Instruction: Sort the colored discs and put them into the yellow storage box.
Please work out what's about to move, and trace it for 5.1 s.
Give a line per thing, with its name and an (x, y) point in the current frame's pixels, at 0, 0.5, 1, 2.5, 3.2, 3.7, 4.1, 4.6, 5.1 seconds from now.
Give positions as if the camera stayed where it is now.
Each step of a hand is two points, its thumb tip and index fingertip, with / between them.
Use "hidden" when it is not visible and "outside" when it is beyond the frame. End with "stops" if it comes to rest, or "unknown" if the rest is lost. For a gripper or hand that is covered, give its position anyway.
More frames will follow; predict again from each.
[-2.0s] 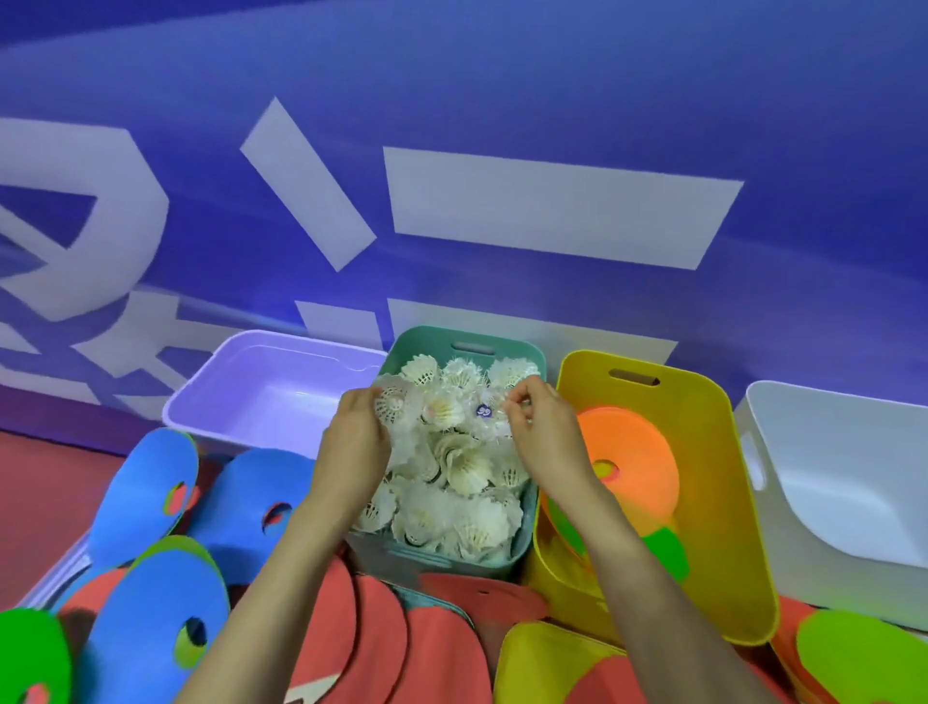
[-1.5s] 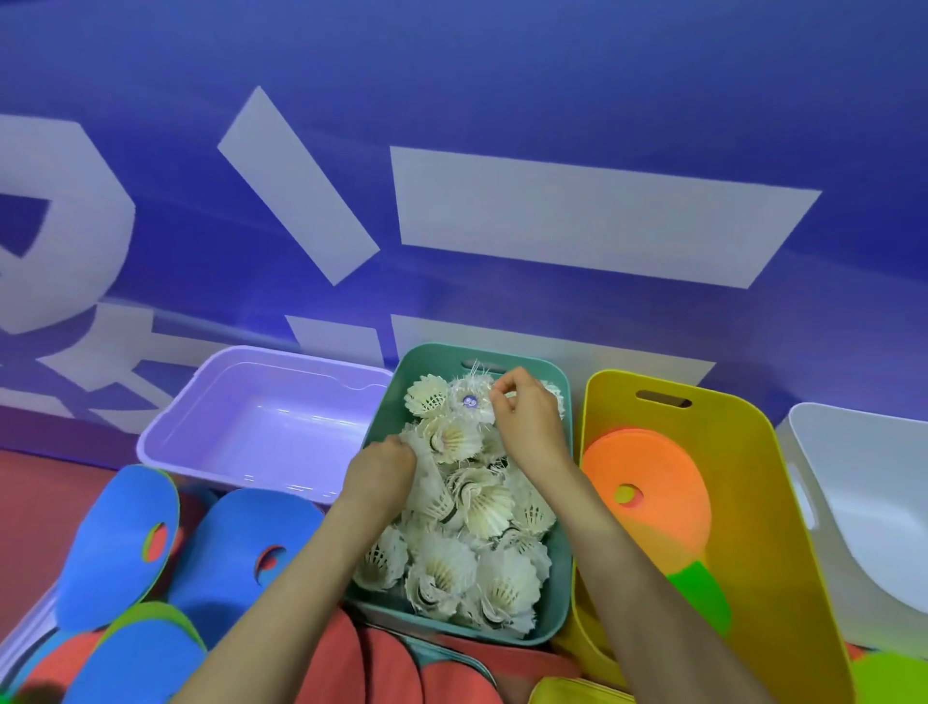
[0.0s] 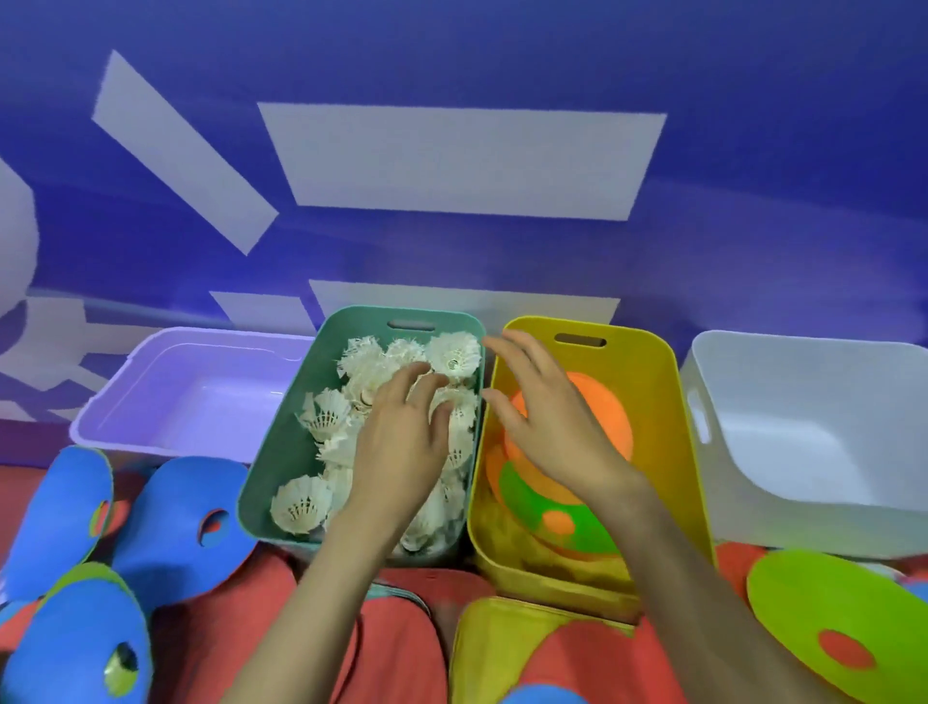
white shuttlecock: hidden outside outside outside (423, 485) (355, 367) (355, 391) (330, 447) (339, 457)
white shuttlecock: hidden outside hidden outside (529, 487) (412, 405) (405, 400) (382, 468) (411, 434)
left hand: (446, 398)/(445, 378) (904, 690)/(854, 639) outside outside (391, 494)/(387, 491) (343, 369)/(346, 369) (335, 381)/(342, 382) (295, 467)/(305, 467) (309, 526)/(320, 525)
right hand: (485, 386)/(482, 336) outside/(923, 612) outside outside (549, 477)/(538, 454) (456, 401)/(433, 381) (450, 393)/(426, 385) (424, 442)/(400, 445) (459, 433)/(435, 420)

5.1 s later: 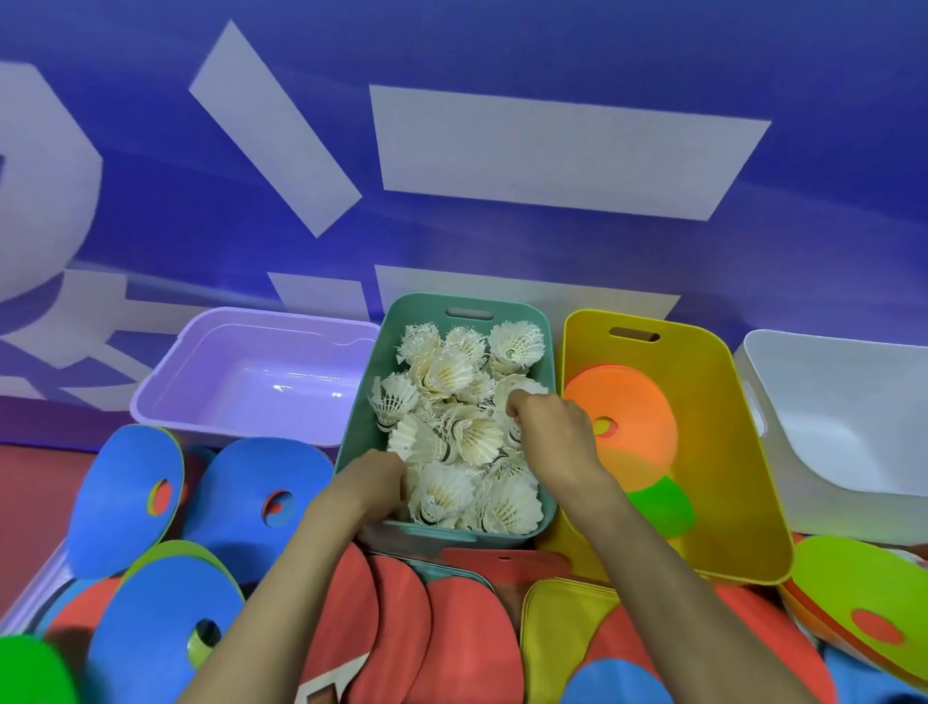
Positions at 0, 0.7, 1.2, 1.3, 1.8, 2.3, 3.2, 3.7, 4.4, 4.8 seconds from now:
flat red disc: outside outside outside outside outside outside outside outside (436, 436) (238, 346)
flat light blue disc: hidden hidden hidden hidden hidden hidden hidden (731, 582) (384, 496) (196, 385)
left hand: (390, 506)/(399, 505) (550, 471)/(560, 429) outside/(821, 680) outside/(790, 699) outside/(723, 685) outside outside outside (372, 444)/(380, 428) (158, 343)/(168, 340)
right hand: (544, 419)/(516, 406) (591, 462)/(583, 409) (908, 694)/(883, 633) outside/(867, 666) outside outside outside (836, 639)/(837, 635) (469, 369)/(467, 367) (266, 295)/(262, 296)

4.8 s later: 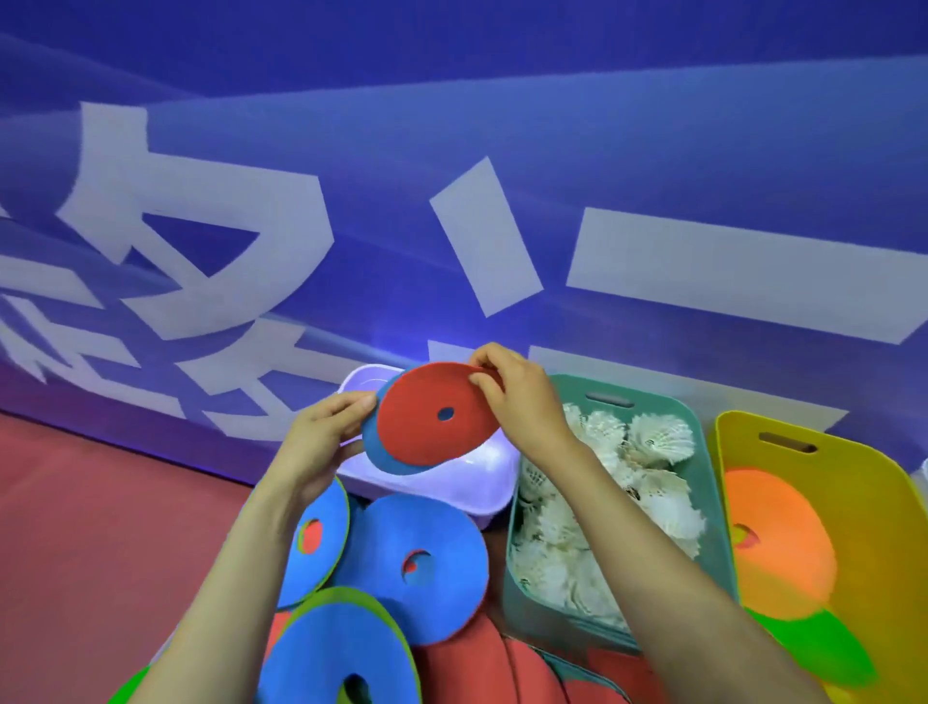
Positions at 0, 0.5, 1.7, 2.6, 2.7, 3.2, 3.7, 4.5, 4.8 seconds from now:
flat red disc: (441, 414) (456, 425) (453, 470) stops
blue cone disc: (315, 537) (315, 537) (290, 528) (591, 455) (652, 465) (868, 487) (817, 550) (792, 566) (792, 566)
yellow cone disc: hidden (343, 536) (346, 508) (497, 449) (559, 458) (870, 608) (880, 640) (858, 692) hidden
left hand: (375, 402)/(383, 401) (356, 389)/(361, 392) (315, 546)/(326, 535) (508, 477)/(499, 482) (562, 474)/(553, 482) (796, 566)/(777, 527) (823, 603)/(786, 552) (541, 561)/(539, 528) (345, 576)/(351, 546)
right hand: (475, 373)/(471, 374) (471, 403)/(465, 396) (337, 522)/(354, 515) (681, 440)/(680, 418) (756, 454)/(751, 444) outside (893, 550)/(874, 495) (631, 595)/(610, 548) (419, 593)/(410, 556)

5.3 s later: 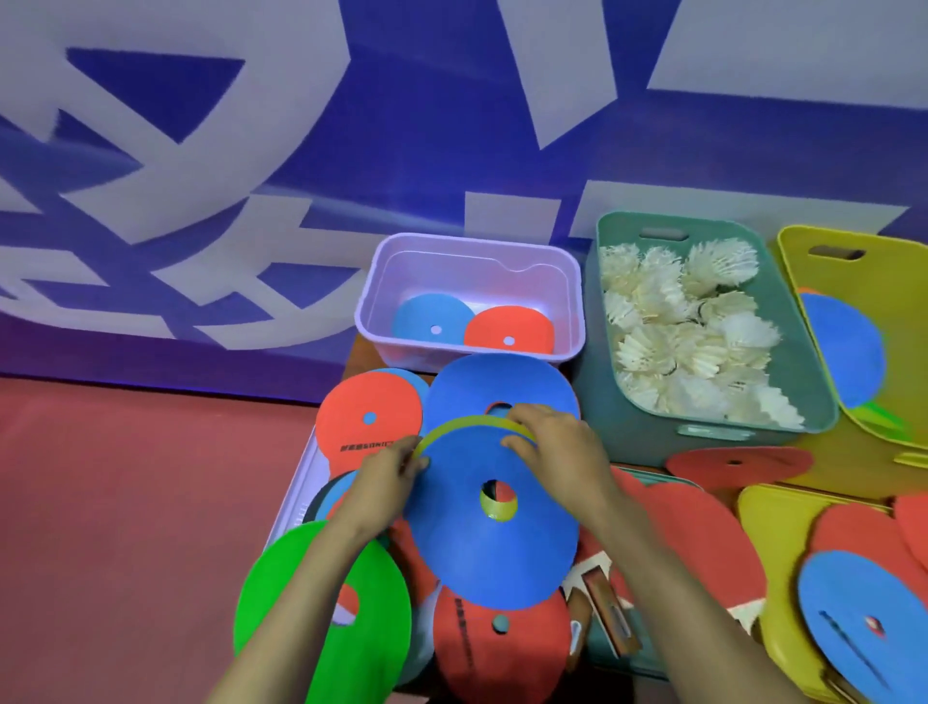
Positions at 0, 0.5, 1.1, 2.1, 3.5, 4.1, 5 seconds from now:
blue cone disc: (493, 515) (546, 373) outside (896, 336) (846, 335) stops
yellow cone disc: (476, 422) (515, 278) (813, 281) outside hidden hidden (905, 396)
blue cone disc: (502, 392) (502, 392) (502, 392) (502, 392) (500, 415) (492, 362) (916, 270)
red cone disc: hidden hidden hidden hidden hidden (400, 325) (831, 288)
left hand: (429, 458)/(433, 457) (454, 335)/(447, 344) (743, 283)/(730, 243) (860, 334)/(855, 312) (444, 415)/(439, 403) (431, 357)/(408, 369) (778, 272)/(780, 243)
right hand: (504, 431)/(508, 416) (599, 320)/(596, 287) outside (914, 308)/(909, 269) (527, 452)/(529, 423) (572, 344)/(582, 301) outside

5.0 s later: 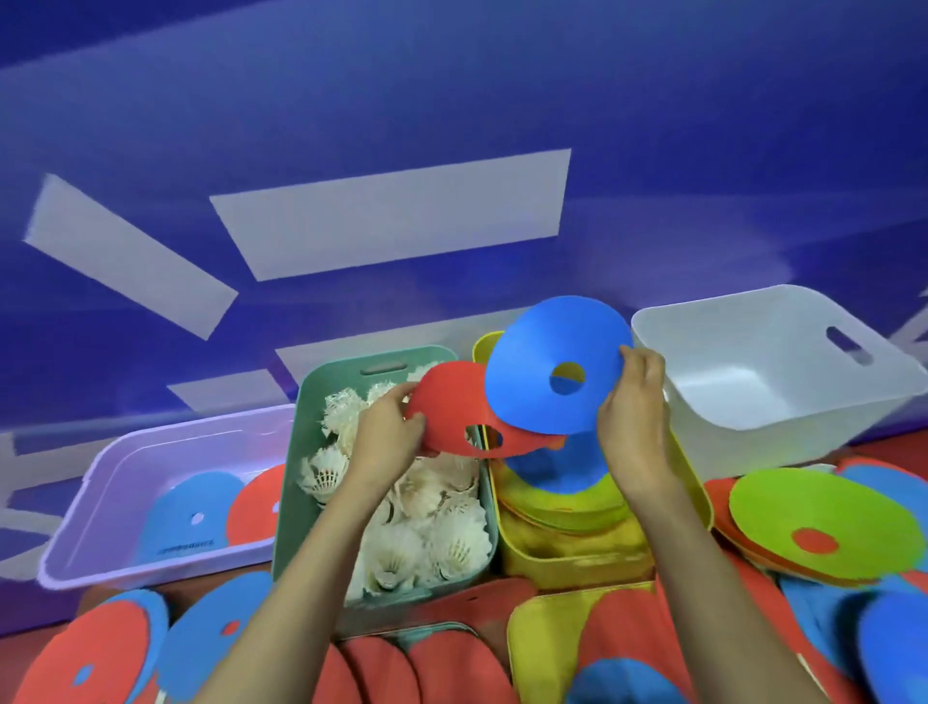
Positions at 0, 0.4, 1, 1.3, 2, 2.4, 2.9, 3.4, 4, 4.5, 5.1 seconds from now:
blue cone disc: (560, 366) (584, 411) (585, 448) (585, 448) (585, 448) (585, 448) (585, 448) (585, 448) (585, 448) hidden hidden
red cone disc: (471, 414) (554, 476) (524, 460) stops
green cone disc: outside outside outside outside outside outside (309, 573) (565, 374) (562, 424) stops
green cone disc: hidden hidden hidden hidden hidden hidden hidden (552, 490) (563, 490) (605, 490) (605, 490)
left hand: (412, 417)/(420, 382) (536, 442)/(514, 405) (361, 507)/(361, 484) (149, 679)/(152, 646) outside outside (184, 615)/(187, 636) (496, 458)/(494, 431) (528, 464)/(515, 436) (606, 490)/(594, 467) (801, 562)/(742, 549)
right hand: (630, 394)/(630, 345) (601, 394)/(619, 357) (397, 475)/(390, 448) (189, 653)/(181, 616) outside outside (386, 512)/(388, 491) (637, 370)/(621, 346) (592, 425)/(588, 389) (637, 454)/(625, 424) (829, 528)/(809, 507)

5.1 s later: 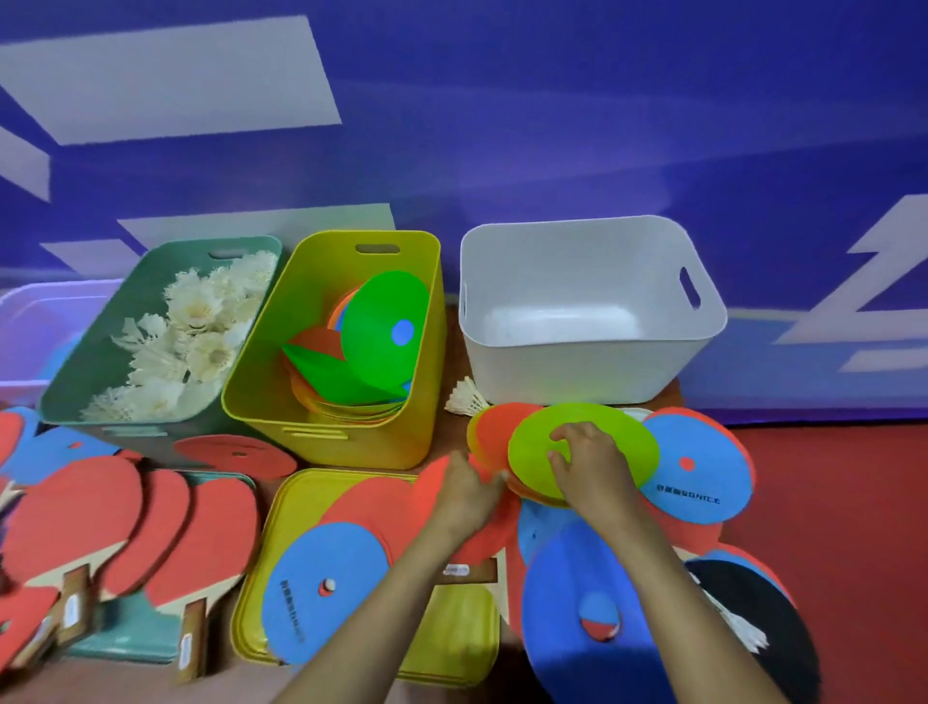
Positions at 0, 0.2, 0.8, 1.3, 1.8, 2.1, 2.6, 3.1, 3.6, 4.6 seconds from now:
yellow-green cone disc: (580, 450) (580, 449) (552, 456) (540, 396) (432, 317) (389, 255) (367, 307) (374, 304) stops
green cone disc: hidden hidden hidden hidden (313, 312) (303, 341) (351, 370) (334, 370) stops
stacked red and yellow cone discs: (494, 434) (494, 434) (494, 434) (494, 434) (494, 434) (494, 434) (494, 434) (494, 434) (513, 460) (463, 355)
left hand: (510, 474)/(477, 458) (514, 467)/(483, 456) (509, 476)/(488, 432) (464, 398)/(471, 409) (302, 339)/(266, 313) (237, 346)/(219, 304) (304, 341)/(293, 320) (416, 348)/(417, 331) (462, 480)/(454, 448) (374, 365)/(361, 368)
right hand: (552, 450)/(553, 432) (587, 459)/(598, 430) (635, 450)/(618, 432) (629, 368)/(619, 355) (512, 294)/(506, 283) (456, 254)/(439, 209) (380, 282)/(387, 249) (479, 320)/(472, 297) (565, 446)/(571, 423) (544, 340)/(543, 336)

